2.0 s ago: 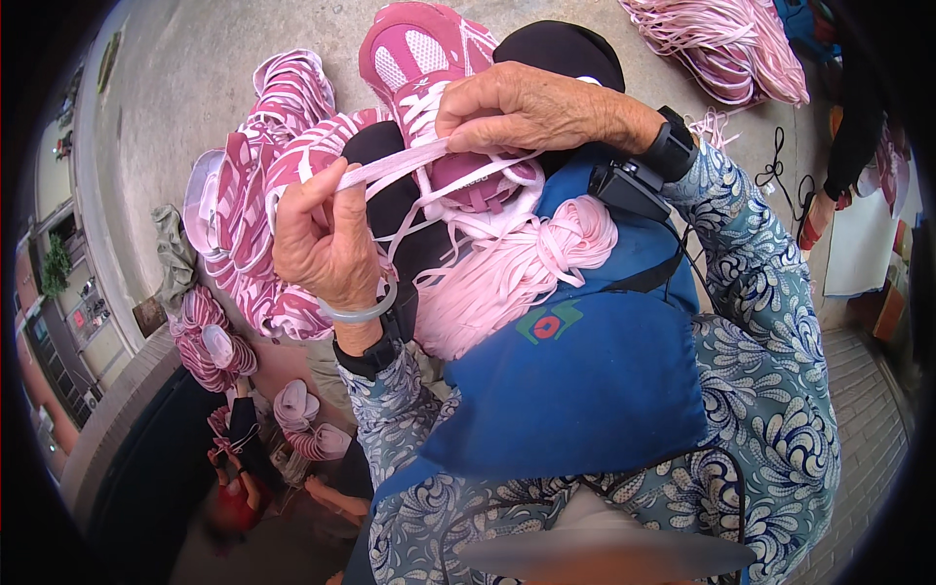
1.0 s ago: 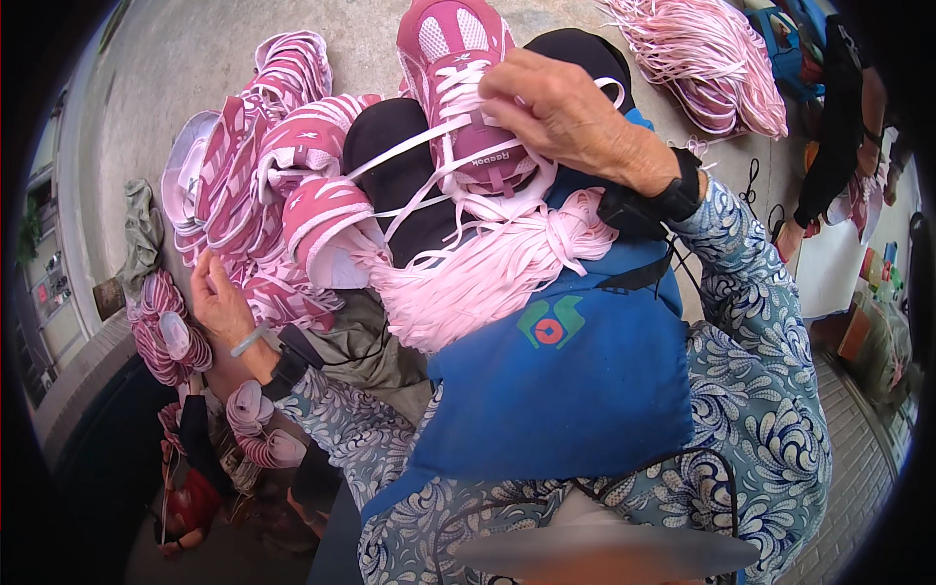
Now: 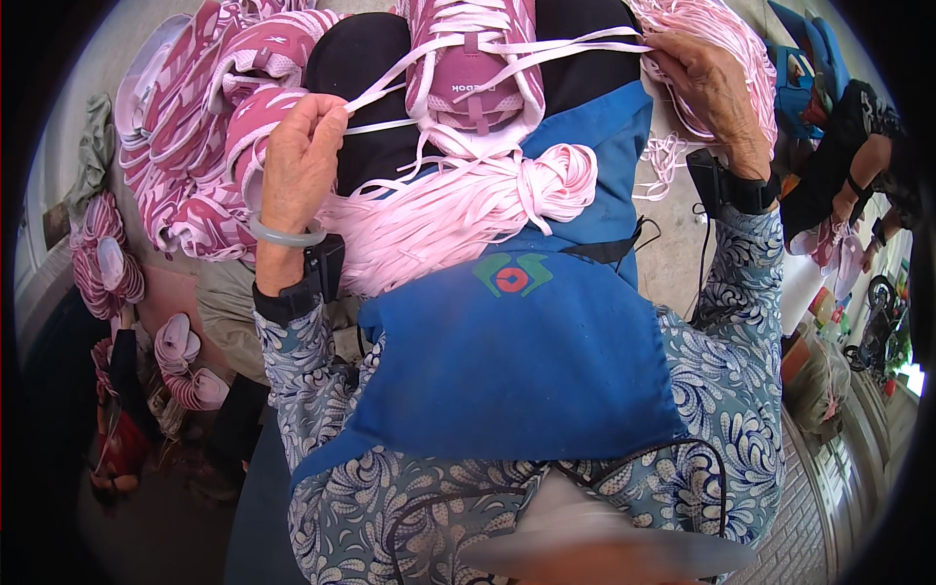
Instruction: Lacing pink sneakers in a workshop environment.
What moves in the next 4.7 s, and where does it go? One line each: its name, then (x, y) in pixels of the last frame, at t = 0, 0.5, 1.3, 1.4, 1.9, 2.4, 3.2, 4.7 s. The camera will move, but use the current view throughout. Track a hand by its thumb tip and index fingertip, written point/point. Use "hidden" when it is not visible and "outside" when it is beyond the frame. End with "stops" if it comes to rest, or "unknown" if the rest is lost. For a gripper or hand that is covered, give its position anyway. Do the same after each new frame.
pink sneaker upper: (474, 61) (463, 75) (465, 77) (469, 74) (467, 73) (472, 70) (468, 70) (477, 32)
pale pink shoelace: (468, 37) (440, 45) (460, 40) (466, 37) (465, 35) (471, 33) (470, 30) (466, 21)
left hand: (350, 107)/(356, 111) (395, 106)/(398, 112) (395, 46)/(401, 41) (400, 40)/(406, 38) (401, 42)/(401, 41) (428, 62)/(409, 36) (425, 50)/(440, 35) (513, 50)/(503, 41)
right hand: (656, 59)/(646, 40) (510, 84)/(507, 65) (564, 38)/(562, 21) (585, 23)/(583, 9) (562, 55)/(554, 47) (552, 42)/(542, 38) (517, 42)/(527, 47) (529, 58)/(518, 35)

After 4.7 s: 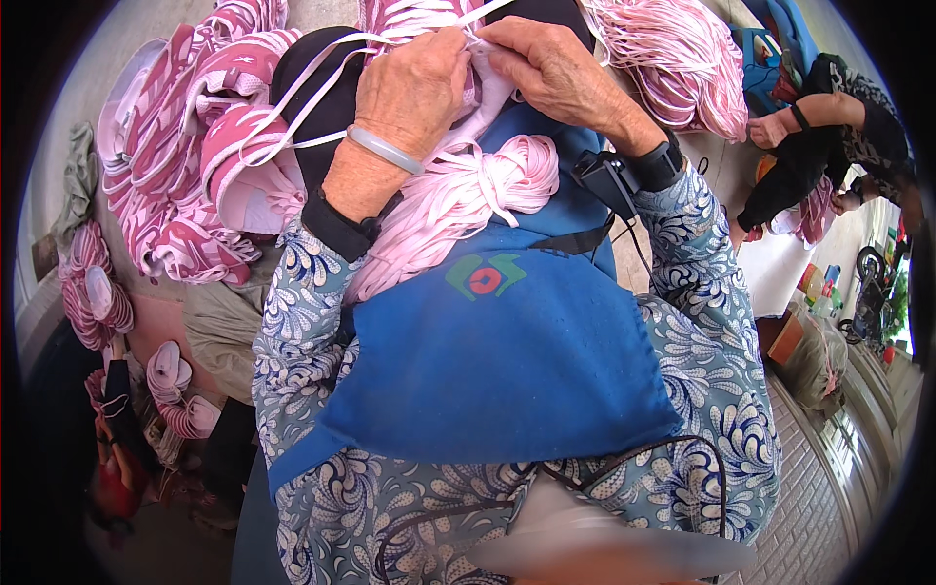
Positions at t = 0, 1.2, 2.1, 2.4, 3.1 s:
pale pink shoelace: (424, 26) (436, 43) (433, 36) (436, 34) (439, 42)
left hand: (472, 51)/(461, 43) (465, 161)/(472, 183) (396, 38)/(390, 41) (360, 41)/(373, 49) (508, 162)/(516, 209)
right hand: (489, 58)/(477, 36) (533, 123)/(518, 124) (476, 96)/(463, 128) (433, 141)/(454, 143) (473, 98)/(450, 118)

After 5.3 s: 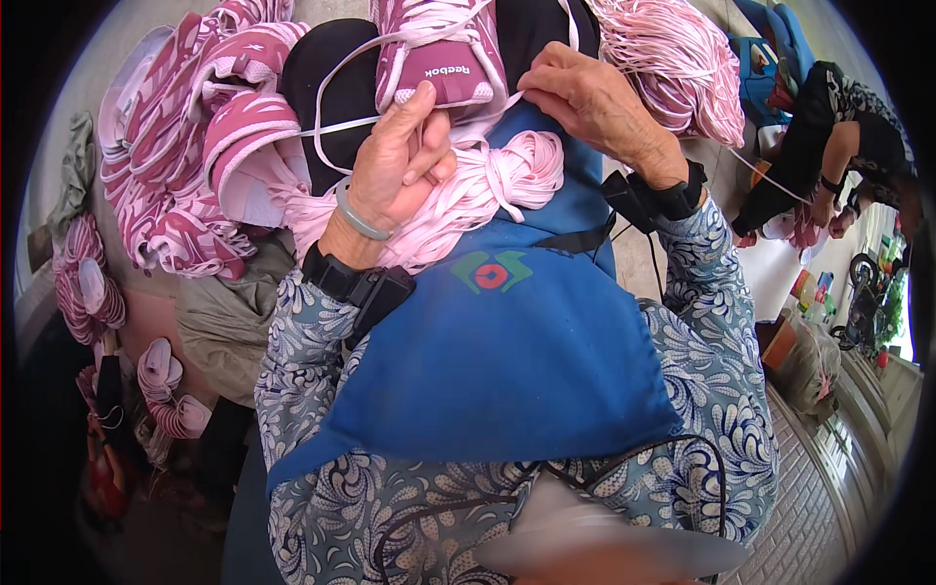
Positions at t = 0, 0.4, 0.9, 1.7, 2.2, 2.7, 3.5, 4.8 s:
pink sneaker upper: (436, 47) (443, 51) (445, 59) (445, 59) (443, 60) (449, 47) (446, 53) (447, 10)
left hand: (409, 87)/(444, 101) (431, 91)/(479, 114) (322, 116)/(353, 106) (316, 77)/(324, 67) (343, 81)/(354, 67) (356, 73)/(357, 71) (390, 57)/(385, 57) (410, 58)/(402, 39)
right hand: (535, 97)/(527, 81) (491, 101)/(516, 77) (524, 58)/(506, 36) (563, 32)/(569, 36) (526, 82)/(527, 75) (526, 67)/(532, 61) (498, 83)/(523, 68) (439, 71)/(441, 59)

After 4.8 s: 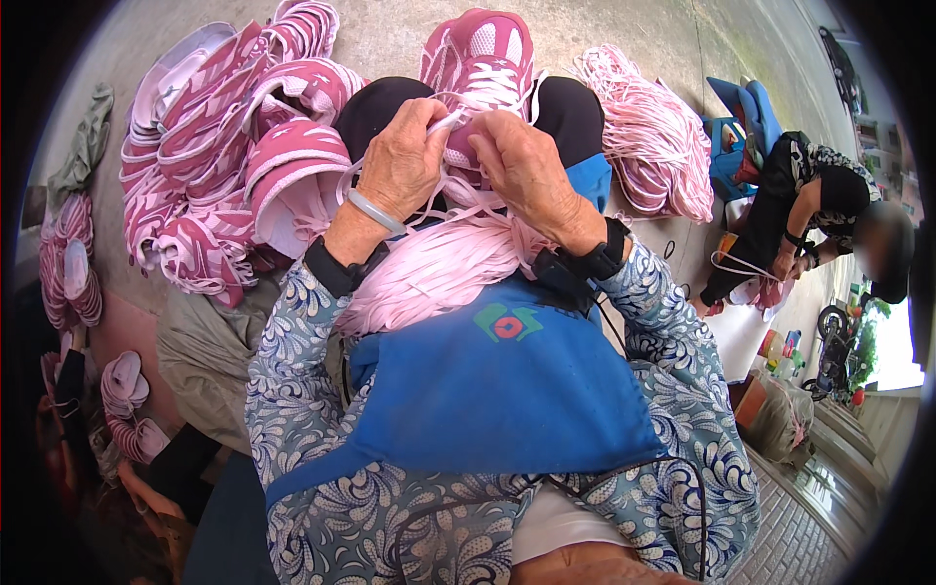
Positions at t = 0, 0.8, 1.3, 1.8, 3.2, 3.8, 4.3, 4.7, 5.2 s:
pink sneaker upper: (487, 91) (481, 102) (474, 98) (473, 102) (490, 105) (490, 105) (490, 105) (490, 105) (496, 125)
pale pink shoelace: (483, 97) (481, 109) (550, 157) (571, 147) (488, 127) (507, 118) (477, 99) (473, 101) (485, 99)
left hand: (447, 127)/(442, 108) (439, 107)/(431, 93) (479, 125)/(454, 107) (458, 101)/(451, 105) (492, 205)/(484, 213) (550, 242)/(540, 276) (324, 40)/(359, 29) (339, 131)/(364, 150) (288, 73)/(317, 49)
right hand: (472, 143)/(475, 133) (492, 242)/(499, 244) (710, 325)/(689, 303) (727, 173)/(692, 181) (364, 420)/(372, 383) (529, 150)/(495, 164) (594, 91)/(583, 84) (552, 164)/(535, 143) (542, 157)/(545, 151)

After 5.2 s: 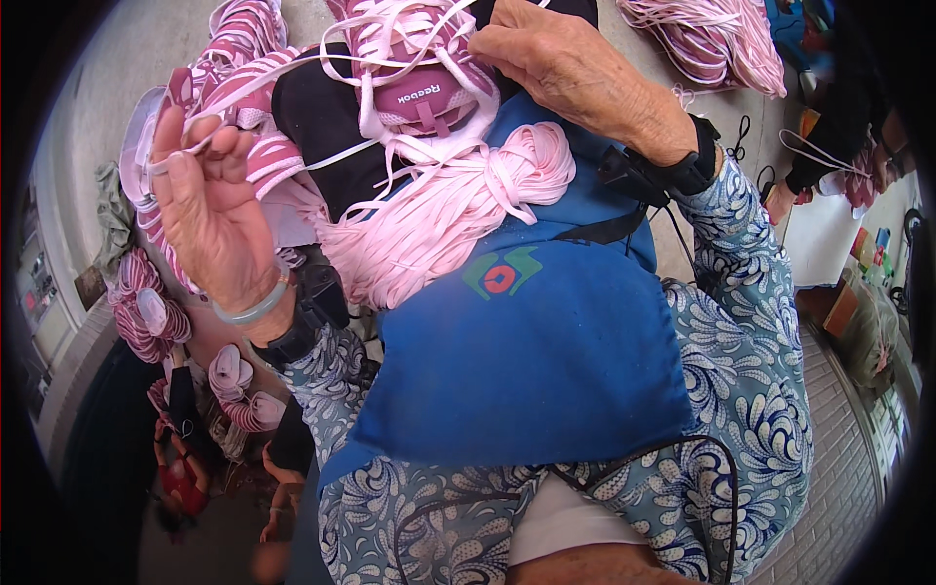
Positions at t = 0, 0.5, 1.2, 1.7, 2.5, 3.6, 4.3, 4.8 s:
pink sneaker upper: (412, 61) (409, 77) (405, 65) (401, 65) (371, 65) (391, 43) (376, 47) (236, 200)
pale pink shoelace: (383, 41) (381, 54) (410, 33) (411, 29) (411, 38) (407, 46) (360, 54) (319, 141)
left hand: (176, 161)/(191, 114) (329, 116)/(329, 99) (380, 82)/(373, 73) (394, 71)/(384, 66) (422, 90)/(394, 73) (492, 120)/(476, 114) (438, 92)/(431, 108) (189, 252)/(197, 217)
right hand: (505, 65)/(508, 56) (483, 49)/(490, 36) (506, 63)/(512, 39) (517, 67)/(489, 48) (446, 95)/(436, 76) outside (480, 109)/(490, 55) (476, 134)/(479, 123)

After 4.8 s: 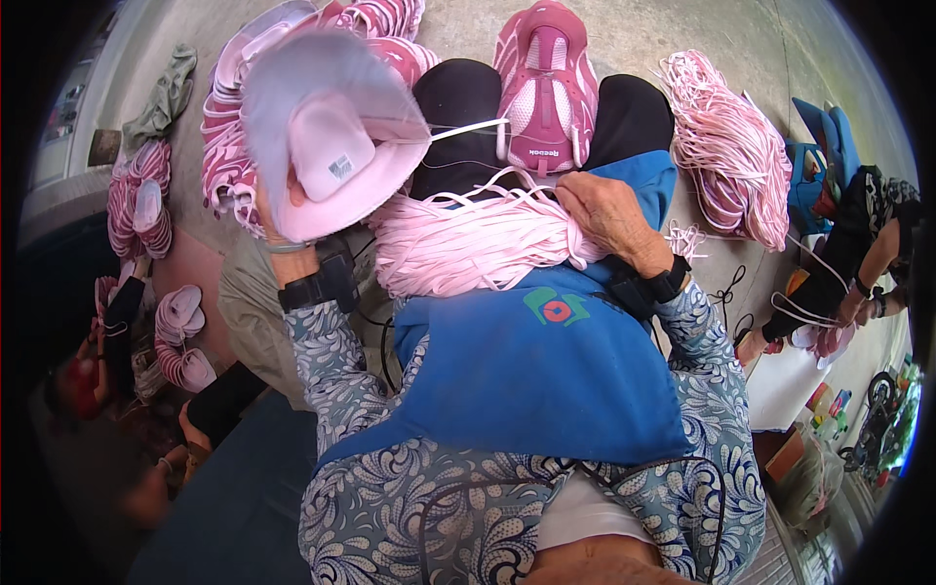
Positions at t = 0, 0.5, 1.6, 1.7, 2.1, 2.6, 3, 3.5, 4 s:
pink sneaker upper: (333, 135) (421, 214) (449, 245) (447, 241) (420, 242) (374, 179) (341, 215) (364, 190) (462, 71)
pale pink shoelace: (434, 133) (375, 171) (390, 197) (388, 196) (355, 195) hidden hidden hidden (398, 51)
stack of nested pink sneaker uppers: (373, 148) (373, 148) (391, 126) (382, 119) (361, 84) (357, 106) (362, 131) (367, 114) (356, 74)
left hand: (266, 146)/(294, 121) (372, 200)/(378, 182) (360, 166)/(344, 154) (347, 162)/(339, 151) (311, 67)/(298, 66) (342, 141)/(338, 137) (369, 128)/(365, 125) (374, 144)/(362, 143) (314, 63)/(318, 65)
right hand: (562, 197)/(566, 190) (477, 199)/(433, 141) (462, 188)/(433, 147) (459, 179)/(429, 143) (453, 172)/(410, 137) (448, 140)/(434, 122) (406, 166)/(397, 148) (444, 144)/(421, 117) (476, 85)/(482, 91)

